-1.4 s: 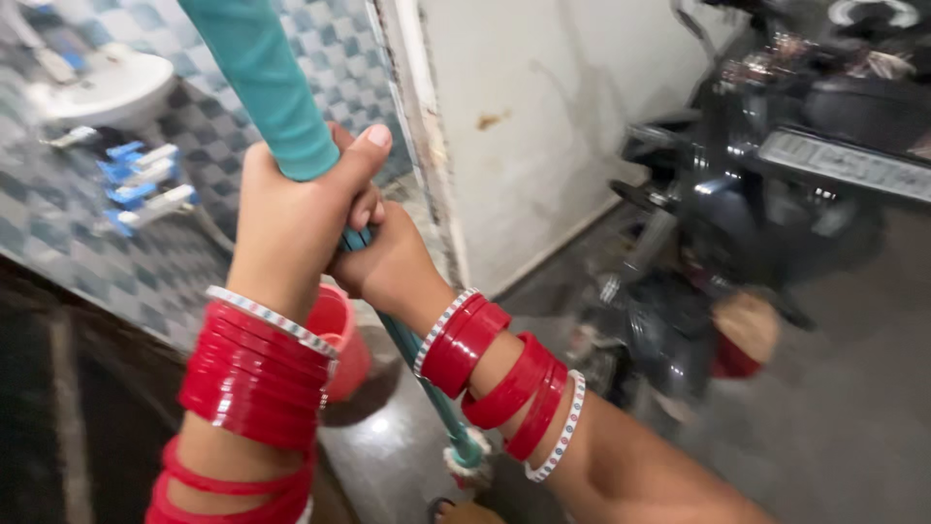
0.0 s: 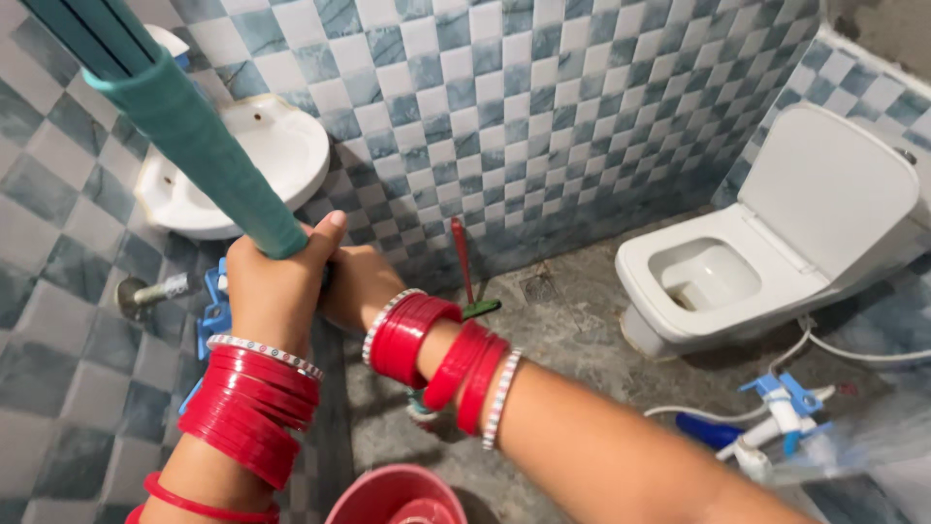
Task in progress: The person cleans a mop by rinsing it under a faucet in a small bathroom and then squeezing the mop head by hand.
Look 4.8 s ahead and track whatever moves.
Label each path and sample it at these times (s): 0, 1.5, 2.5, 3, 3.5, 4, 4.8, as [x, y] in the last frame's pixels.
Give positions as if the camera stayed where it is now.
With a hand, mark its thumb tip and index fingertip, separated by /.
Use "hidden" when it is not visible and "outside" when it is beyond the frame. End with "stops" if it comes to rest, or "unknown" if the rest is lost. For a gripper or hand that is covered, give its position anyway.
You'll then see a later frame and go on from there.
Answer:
teal string mop with pink handle: [308, 262] [318, 281] [330, 259] [272, 277] [227, 207] [233, 253] [310, 285]
blue faucet lever: [215, 317] [241, 305] [225, 311] stops
left hand: [337, 222]/[325, 245] [247, 316]/[237, 307] [355, 225]/[368, 223] [288, 233]/[288, 260] [224, 130]/[223, 171] [253, 197]/[245, 230] [326, 251]/[321, 276]
right hand: [305, 275]/[303, 258] [306, 287]/[316, 283] [335, 331]/[333, 323] [284, 317]/[286, 298] [225, 227]/[238, 196] [218, 263]/[238, 246] [305, 313]/[303, 288]

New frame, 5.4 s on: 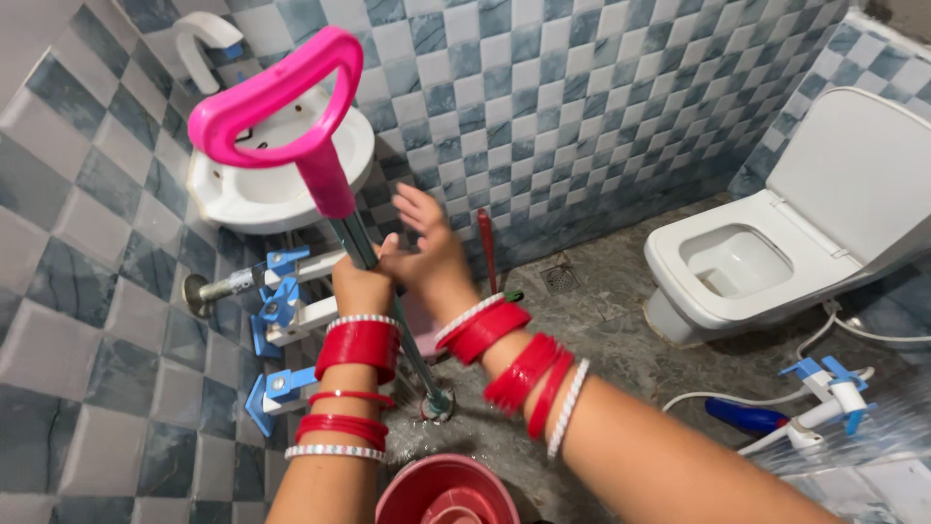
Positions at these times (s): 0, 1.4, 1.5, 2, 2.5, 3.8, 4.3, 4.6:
teal string mop with pink handle: [370, 269] [421, 299] [432, 290] [482, 260] [457, 279] [366, 251] [372, 165] [362, 194]
left hand: [401, 243]/[393, 265] [454, 293]/[453, 246] [461, 312]/[462, 260] [501, 272]/[494, 242] [483, 271]/[469, 227] [397, 243]/[369, 225] [443, 132]/[366, 121] [419, 192]/[348, 165]
right hand: [401, 249]/[406, 193] [382, 298]/[377, 272] [399, 279]/[389, 275] [462, 204]/[466, 232] [446, 290]/[444, 294] [283, 191]/[300, 202] outside/[292, 13] [270, 59]/[306, 110]

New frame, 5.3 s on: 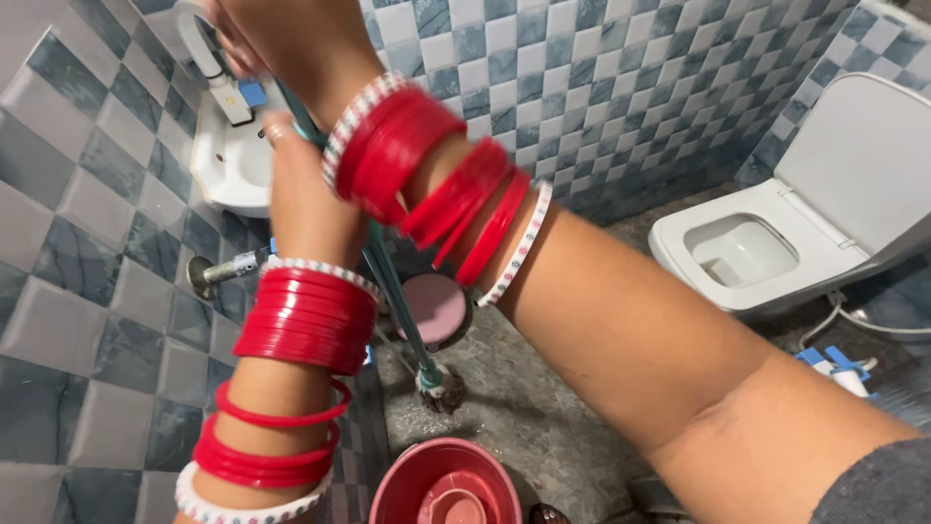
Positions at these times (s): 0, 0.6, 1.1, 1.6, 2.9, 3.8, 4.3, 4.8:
teal string mop with pink handle: [342, 189] [340, 181] [346, 227] [352, 243] [361, 250] [336, 242] [374, 224] [381, 248]
left hand: [377, 142]/[288, 120] [374, 126]/[318, 111] [391, 207]/[363, 181] [382, 217]/[362, 196] [405, 256]/[387, 239] [374, 221]/[357, 203] [402, 210]/[393, 186] [410, 245]/[397, 221]
right hand: [201, 25]/[225, 53] outside/[228, 31] [255, 128]/[281, 156] [254, 166]/[291, 197] [292, 179]/[308, 200] [238, 145]/[261, 169] [304, 117]/[323, 147] [323, 177]/[332, 187]

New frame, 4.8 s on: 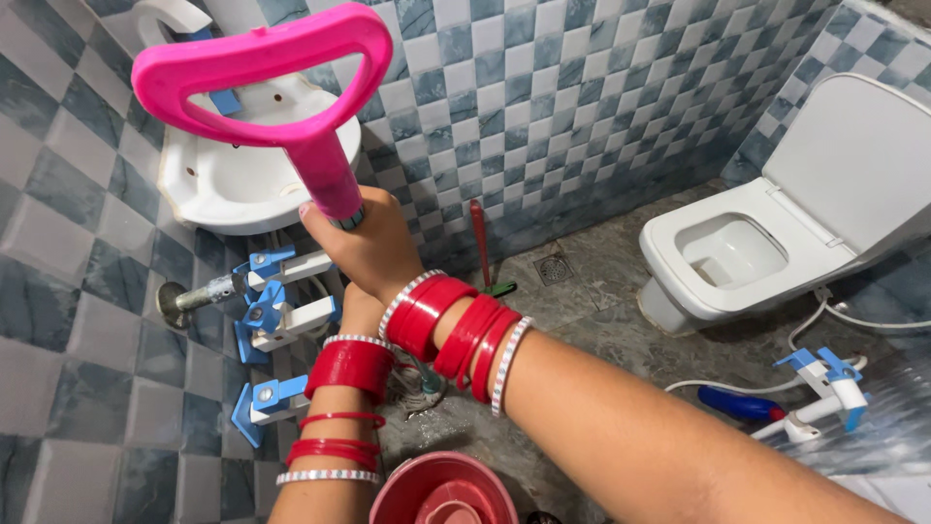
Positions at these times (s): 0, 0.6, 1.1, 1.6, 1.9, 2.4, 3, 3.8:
teal string mop with pink handle: [371, 277] [352, 297] [335, 311] [344, 295] [343, 305] [333, 303] [313, 244] [312, 228]
left hand: [401, 268]/[387, 241] [386, 312]/[381, 287] [377, 298]/[357, 291] [365, 282]/[333, 260] [367, 286]/[350, 265] [364, 277]/[355, 260] [300, 357]/[274, 318] [278, 324]/[284, 299]
right hand: [305, 210]/[315, 220] [293, 306]/[300, 283] [281, 317]/[301, 269] [319, 295]/[328, 260] [313, 317]/[321, 272] [292, 301]/[310, 271] [280, 237]/[290, 234] [279, 221]/[289, 220]

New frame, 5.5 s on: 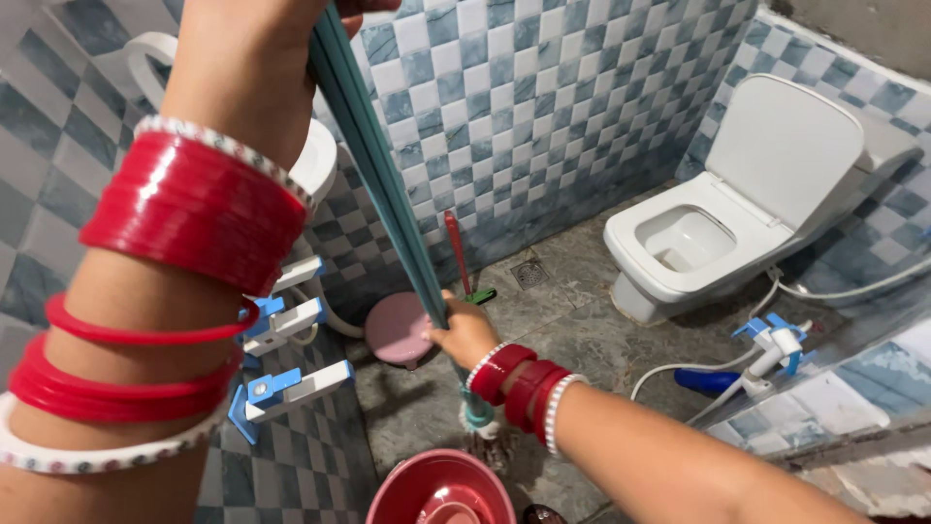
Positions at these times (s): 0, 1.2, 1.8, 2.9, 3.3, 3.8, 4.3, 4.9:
teal string mop with pink handle: [400, 218] [473, 149] [442, 156] [437, 165] [403, 226] [416, 180] [415, 174] [404, 161]
left hand: outside [533, 6]/[503, 74] [479, 18]/[458, 89] [499, 247]/[471, 219] [476, 279]/[464, 257] [469, 253]/[460, 238] [451, 227]/[433, 207] [479, 226]/[449, 192]
right hand: [425, 331]/[433, 313] [470, 277]/[468, 219] [459, 265]/[459, 254] [453, 195]/[467, 195] [451, 257]/[446, 244] [423, 202]/[438, 195] [419, 201]/[428, 187] [396, 167]/[425, 178]

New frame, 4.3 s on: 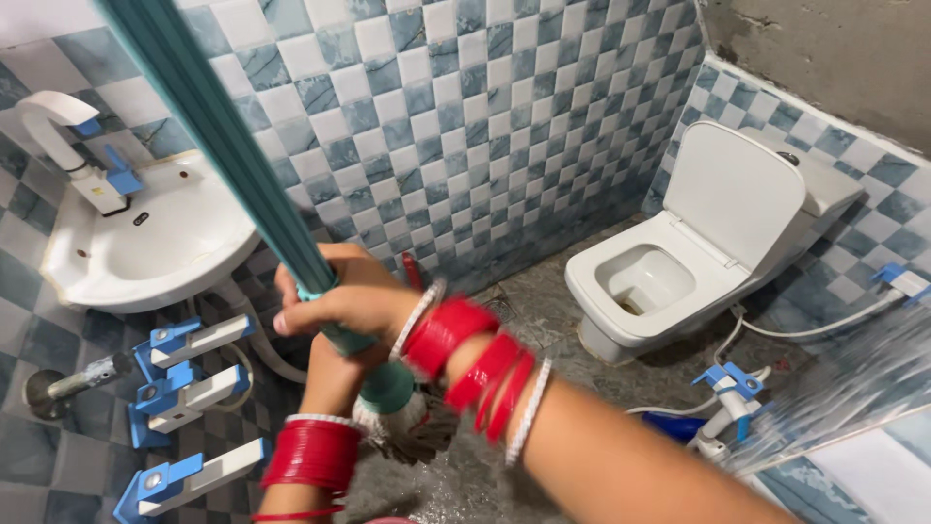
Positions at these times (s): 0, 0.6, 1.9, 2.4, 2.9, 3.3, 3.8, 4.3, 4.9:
teal string mop with pink handle: [298, 259] [281, 248] [265, 217] [285, 233] [257, 206] [270, 212] [241, 216] [256, 219] [251, 218]
left hand: [349, 310]/[334, 284] [385, 304]/[356, 266] [392, 350]/[376, 326] [385, 346]/[371, 321] [373, 327]/[360, 309] [371, 322]/[358, 298] [375, 320]/[367, 281] [345, 283]/[338, 256] [323, 267]/[334, 253]
right hand: [286, 298]/[302, 279] [240, 272]/[283, 278] [137, 133]/[178, 137] [156, 100]/[160, 105] [218, 218]/[228, 174] [316, 310]/[299, 248] [300, 331]/[307, 242] [256, 297]/[265, 232] [235, 279]/[260, 204]

